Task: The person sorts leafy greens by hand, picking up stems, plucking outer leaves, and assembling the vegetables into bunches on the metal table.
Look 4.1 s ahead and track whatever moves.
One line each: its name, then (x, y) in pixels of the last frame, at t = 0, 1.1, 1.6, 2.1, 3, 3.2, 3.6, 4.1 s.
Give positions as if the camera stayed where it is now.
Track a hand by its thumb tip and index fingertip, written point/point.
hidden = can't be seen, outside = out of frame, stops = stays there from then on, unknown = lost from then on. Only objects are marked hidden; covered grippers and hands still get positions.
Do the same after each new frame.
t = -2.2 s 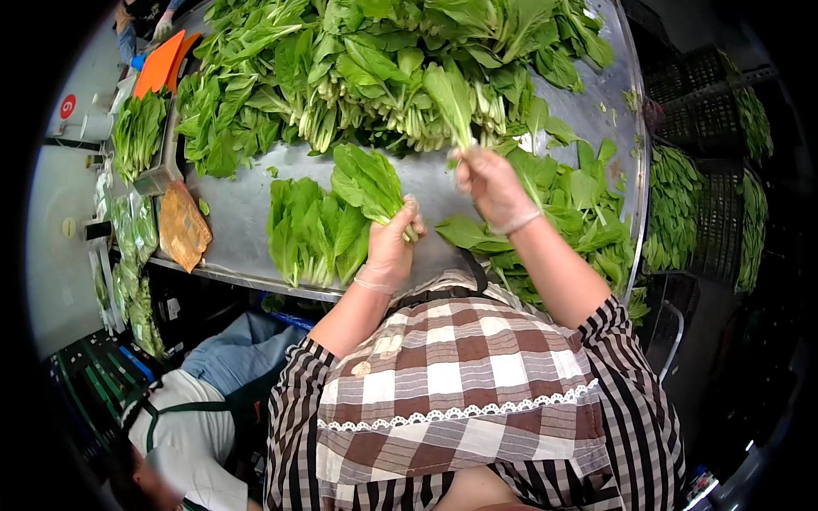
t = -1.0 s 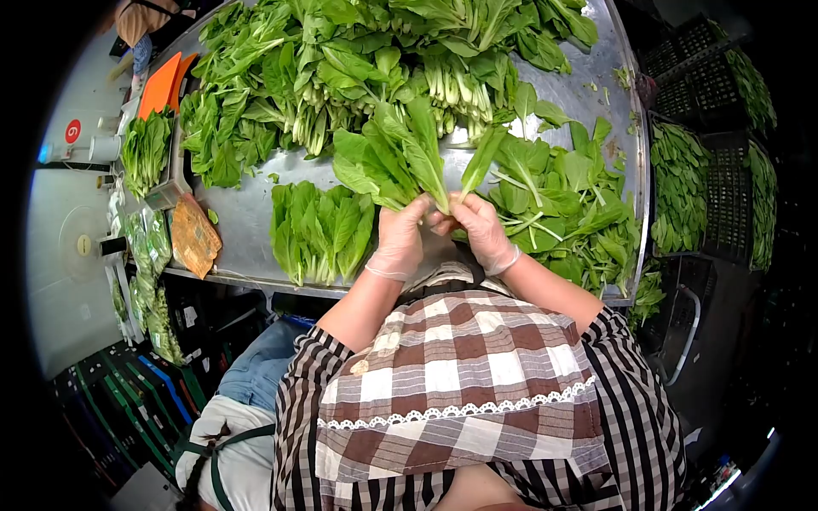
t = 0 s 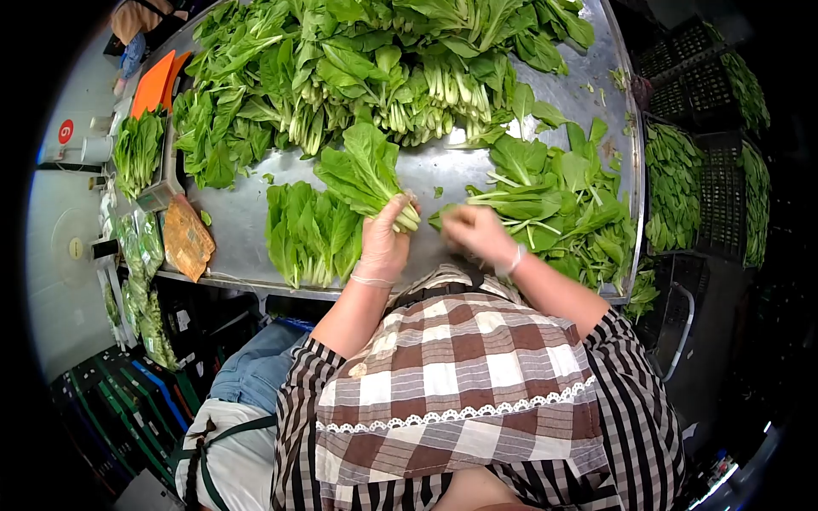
leafy green stem: hidden hidden hidden hidden (443, 75) (462, 89) (446, 116) (430, 162)
left hand: (401, 198)/(401, 190) (418, 201)/(416, 189) (421, 206)/(416, 191) (425, 206)/(417, 193) (416, 204)/(412, 196) (416, 203)/(410, 188) (414, 203)/(411, 192) (424, 210)/(414, 193)
right hand: (446, 222)/(444, 221) (454, 159)/(455, 150) (437, 207)/(438, 200) (437, 215)/(441, 212) (455, 85)/(457, 74) (478, 110)/(474, 106) (454, 156)/(454, 152) (434, 216)/(440, 211)

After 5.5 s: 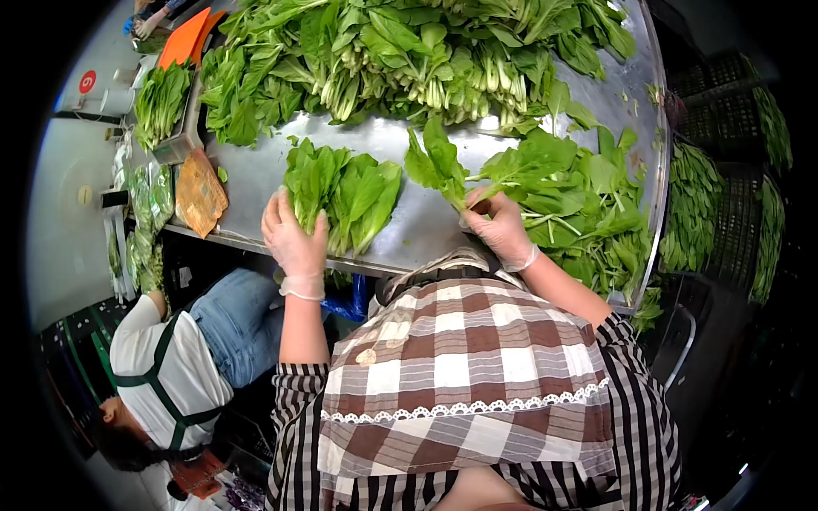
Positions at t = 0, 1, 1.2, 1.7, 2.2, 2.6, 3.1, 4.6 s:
leafy green stem: (440, 164) (454, 165) (461, 166) (462, 172) (467, 179) (552, 176) hidden hidden
left hand: (320, 216)/(286, 189) (452, 210)/(442, 201) (451, 208)/(442, 201) (452, 211)/(444, 207) (452, 215)/(446, 207) (470, 221)/(469, 203) (479, 231)/(482, 220) (475, 226)/(476, 218)
right hand: (462, 214)/(467, 205) (456, 217)/(460, 212) (458, 213)/(466, 210) (460, 213)/(464, 207) (461, 213)/(459, 197) (535, 217)/(530, 201) (659, 297)/(657, 293) (530, 180)/(526, 172)

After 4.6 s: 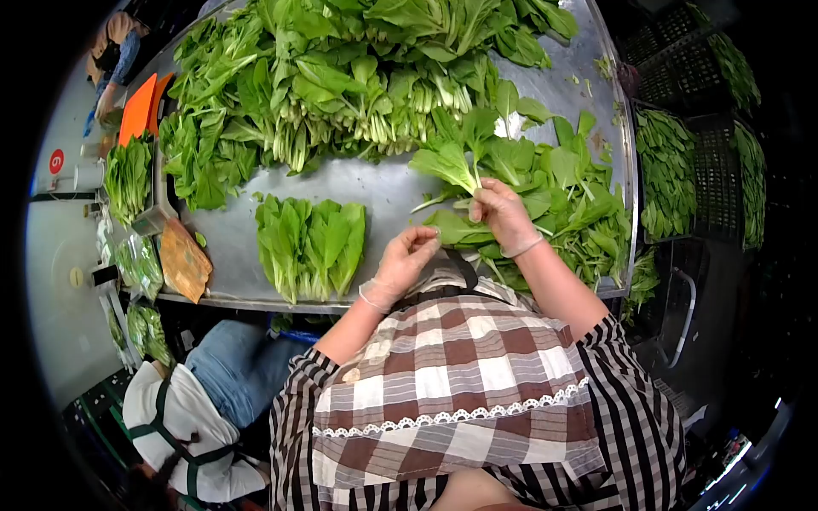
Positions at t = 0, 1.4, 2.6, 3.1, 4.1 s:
bunch of bok choy: (450, 166) (441, 174) (401, 187) (420, 187) (417, 194)
left hand: (434, 244)/(435, 236) (434, 227)/(424, 223) (415, 225)/(408, 211) (425, 233)/(418, 215) (423, 229)/(418, 212)
right hand: (476, 188)/(472, 180) (439, 230)/(447, 219) (438, 237)/(441, 235) (436, 238)/(439, 233) (442, 231)/(445, 232)

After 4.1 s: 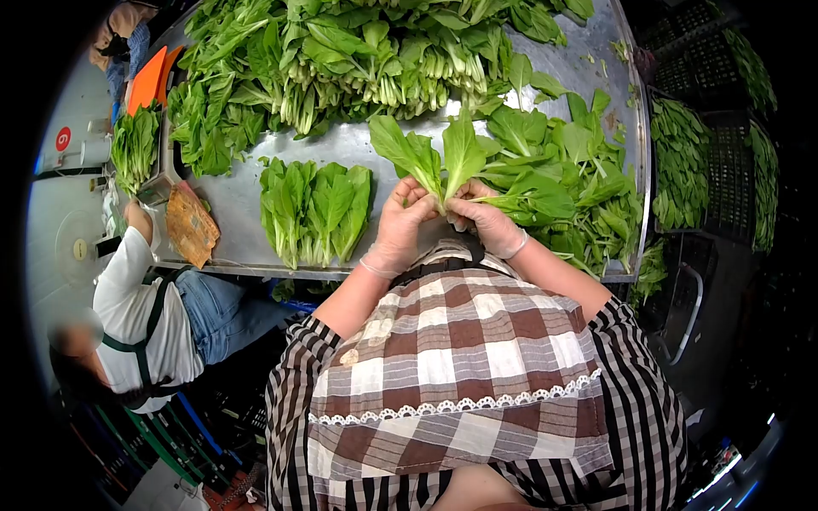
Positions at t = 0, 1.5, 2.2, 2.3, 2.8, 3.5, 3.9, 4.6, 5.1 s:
bunch of bok choy: (428, 160) (348, 194) (370, 180) (375, 178) (369, 176) (357, 179) (359, 183) (368, 166) (368, 167)
left hand: (432, 196)/(428, 179) (383, 182)/(391, 179) (404, 186)/(405, 179) (407, 186)/(409, 179) (407, 181)/(406, 175) (407, 189)/(408, 182) (392, 188)/(397, 174) (389, 188)/(405, 176) (390, 187)/(401, 167)
right hand: (452, 200)/(455, 201) (458, 221)/(462, 210) (464, 68)/(479, 66) (468, 70)/(482, 70) (458, 168)/(460, 165) (439, 203)/(446, 198) (433, 209)/(443, 202) (434, 198)/(430, 189) (456, 176)/(444, 181)

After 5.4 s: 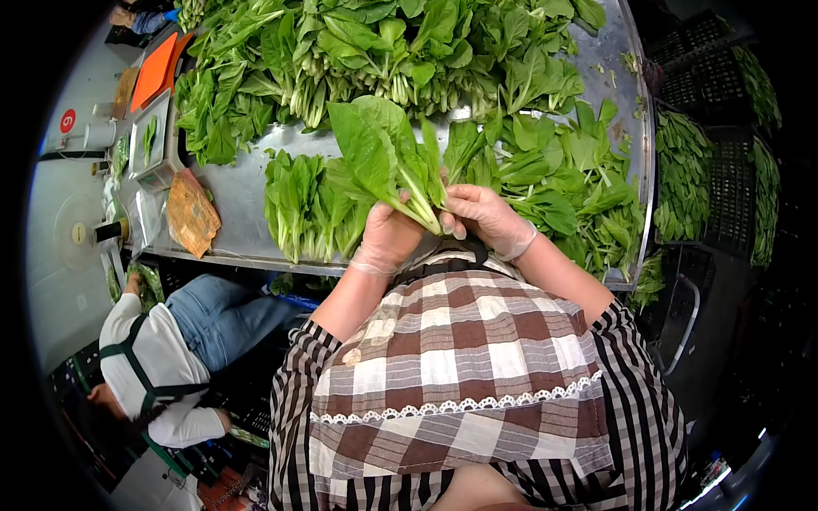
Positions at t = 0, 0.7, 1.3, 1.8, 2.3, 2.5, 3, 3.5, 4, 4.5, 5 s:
stack of sorted greens: (312, 208) (312, 208) (312, 208) (312, 208) (312, 208) (312, 208) (323, 186) (307, 190) (301, 189) stops
bunch of bok choy: (390, 164) (385, 162) (374, 176) (373, 175) (310, 171) (308, 176) hidden hidden hidden hidden hidden
small bunch of leafy greens: hidden hidden hidden hidden hidden hidden hidden (486, 179) (456, 156) (431, 153) (382, 180)
left hand: (403, 189)/(428, 172) (416, 186)/(414, 172) (399, 178)/(402, 167) (408, 181)/(402, 169) (332, 201)/(307, 182) (315, 216)/(275, 191) (363, 217)/(331, 172) (328, 212)/(315, 175) (332, 212)/(311, 171) (429, 189)/(434, 180) (399, 180)/(409, 176)
right hand: (450, 197)/(440, 204) (452, 209)/(453, 193) (433, 216)/(429, 213) (439, 201)/(433, 196) (428, 236)/(435, 233) (437, 225)/(456, 228) (457, 191)/(448, 173) (487, 198)/(486, 188) (445, 193)/(445, 184) (449, 202)/(451, 193) (441, 191)/(460, 190)

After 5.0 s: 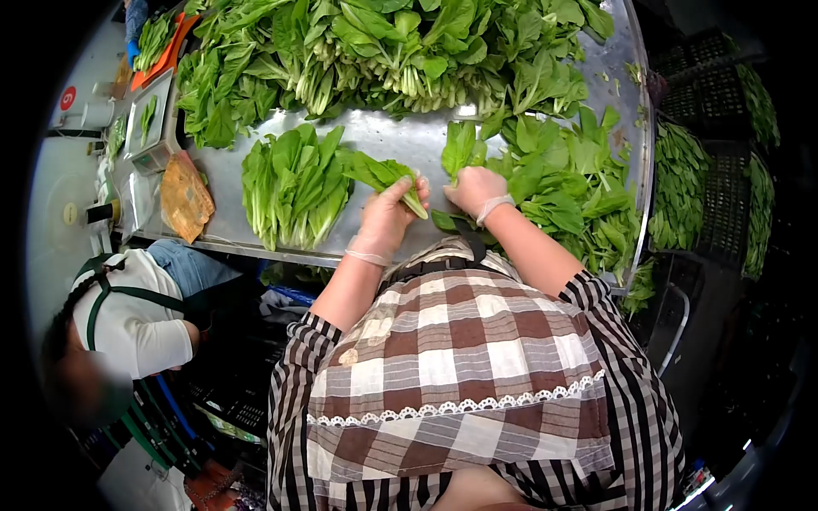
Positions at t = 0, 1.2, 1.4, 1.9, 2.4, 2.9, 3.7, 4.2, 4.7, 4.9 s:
small bunch of leafy greens: (386, 178) (392, 173) (408, 165) (397, 172) (403, 168) (404, 162) (391, 161) (392, 173) (388, 166) (388, 163)
left hand: (405, 179)/(414, 174) (423, 187)/(437, 172) (429, 193)/(438, 180) (420, 184)/(431, 176) (430, 191)/(436, 177) (433, 194)/(431, 175) (428, 188)/(424, 176) (404, 175)/(423, 163) (403, 162)/(413, 151) (415, 170)/(415, 155)
right hand: (446, 190)/(465, 190) (431, 217)/(429, 211) (434, 214)/(439, 210) (440, 201)/(437, 200) (436, 215)/(437, 208) (438, 205)/(441, 205) (493, 217)/(500, 209) (426, 208)/(423, 216) (435, 197)/(442, 191) (432, 203)/(435, 201)

